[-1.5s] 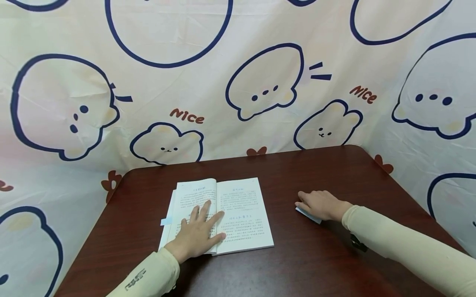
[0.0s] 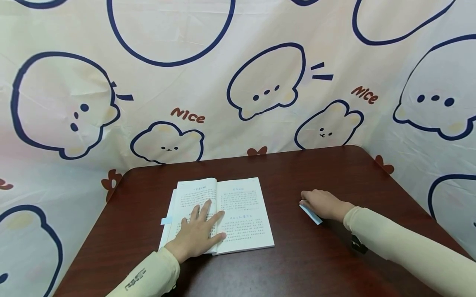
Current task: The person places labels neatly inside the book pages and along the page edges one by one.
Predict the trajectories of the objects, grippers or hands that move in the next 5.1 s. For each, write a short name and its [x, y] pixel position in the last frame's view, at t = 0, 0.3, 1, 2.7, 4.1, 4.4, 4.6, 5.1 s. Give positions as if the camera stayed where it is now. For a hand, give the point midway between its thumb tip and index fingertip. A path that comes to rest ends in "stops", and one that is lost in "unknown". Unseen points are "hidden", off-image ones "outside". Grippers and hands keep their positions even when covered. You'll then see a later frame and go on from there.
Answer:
light blue sticky label: hidden hidden hidden [303, 195] [293, 192] [291, 189] [288, 189] [284, 189]
right hand: [297, 204] [298, 204] [299, 198] [297, 194] [289, 193] [287, 191] [285, 191] [281, 190]

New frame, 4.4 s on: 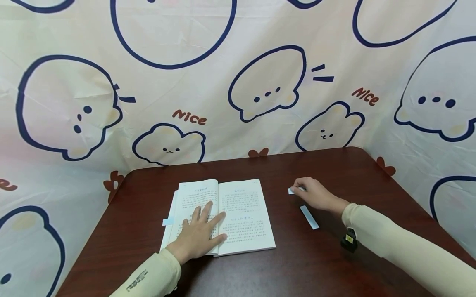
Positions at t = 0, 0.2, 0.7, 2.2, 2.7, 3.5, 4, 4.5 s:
light blue sticky label: [292, 191] [289, 191] [285, 190] [265, 198] [260, 199] stops
right hand: [288, 192] [286, 192] [282, 192] [261, 199] [255, 201] stops

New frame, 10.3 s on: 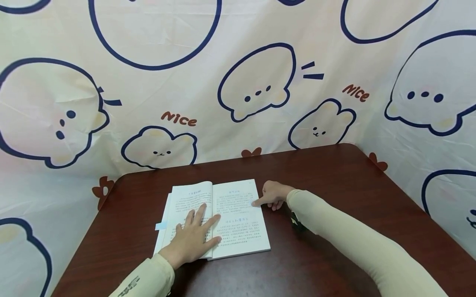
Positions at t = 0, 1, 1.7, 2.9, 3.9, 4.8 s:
right hand: [256, 203] [258, 203] [259, 203] [258, 203] [269, 197] [283, 207]

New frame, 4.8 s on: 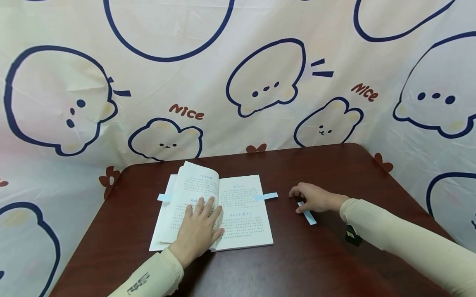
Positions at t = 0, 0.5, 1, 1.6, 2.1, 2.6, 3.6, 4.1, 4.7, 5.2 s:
right hand: [288, 204] [291, 207] [296, 208] [299, 212] [299, 213] [298, 214] [297, 207] [295, 206] [297, 210] [299, 210]

